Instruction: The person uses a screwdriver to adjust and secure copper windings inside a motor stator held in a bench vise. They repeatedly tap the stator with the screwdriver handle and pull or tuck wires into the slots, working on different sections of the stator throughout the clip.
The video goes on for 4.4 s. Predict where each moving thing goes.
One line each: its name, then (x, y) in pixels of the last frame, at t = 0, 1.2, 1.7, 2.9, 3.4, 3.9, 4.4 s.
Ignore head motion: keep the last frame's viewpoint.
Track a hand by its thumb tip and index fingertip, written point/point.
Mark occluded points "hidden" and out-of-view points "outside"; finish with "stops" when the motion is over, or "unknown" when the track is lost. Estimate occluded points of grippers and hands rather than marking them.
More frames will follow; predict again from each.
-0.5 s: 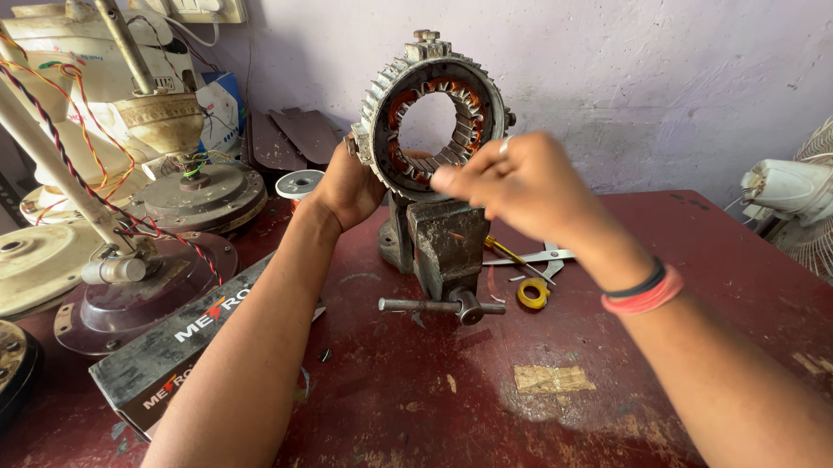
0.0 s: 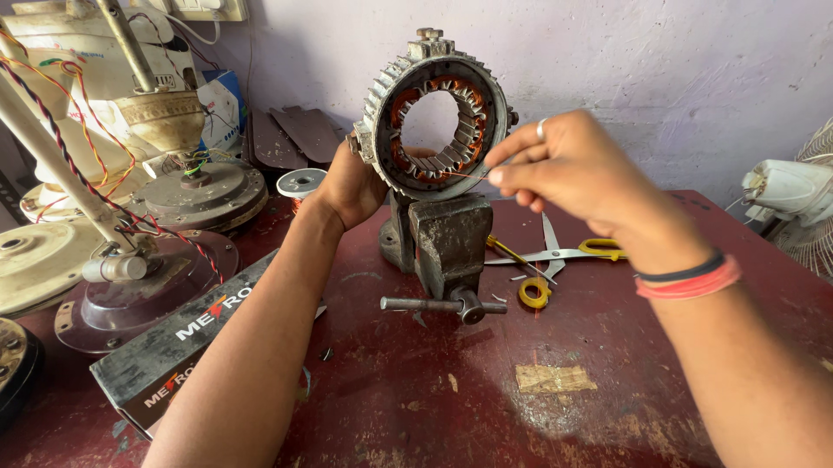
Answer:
thin copper wire strand: (479, 178) (582, 215) (588, 220) (505, 215) (505, 216) (505, 232) (525, 274)
left hand: (383, 121)/(428, 146) (383, 119)/(431, 142) (381, 121)/(430, 150) (384, 131)/(427, 150) (373, 134)/(410, 128) (378, 152)/(419, 148) (381, 163)/(422, 152)
right hand: (496, 184)/(488, 176) (532, 165)/(532, 184) (530, 173)/(554, 197) (513, 234)/(548, 250) (515, 244)/(553, 257) (529, 261)/(565, 269) (497, 116)/(541, 35)

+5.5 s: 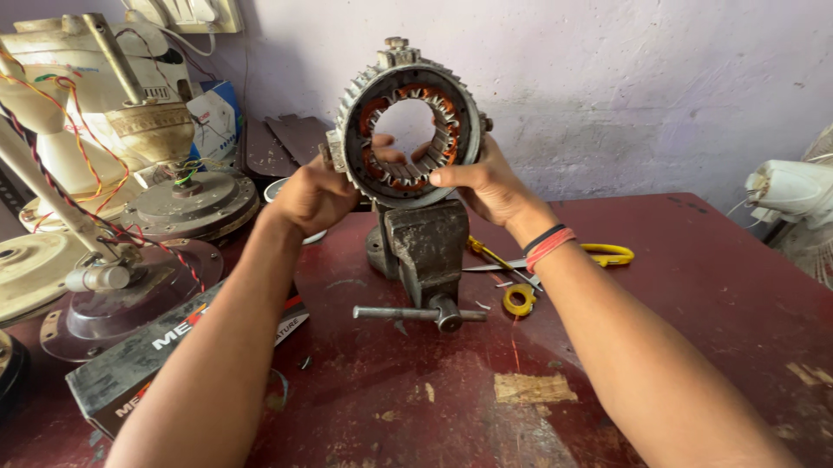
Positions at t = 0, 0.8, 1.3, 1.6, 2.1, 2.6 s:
thin copper wire strand: (501, 289) (501, 289) (501, 289) (501, 289) (465, 189) (455, 210)
left hand: (347, 193)/(390, 141) (422, 184)/(384, 146) stops
right hand: (434, 179)/(425, 132) (439, 174)/(430, 133) (434, 170)/(427, 140) (433, 178)/(424, 142) (463, 182)/(474, 171) (467, 211)/(464, 218)

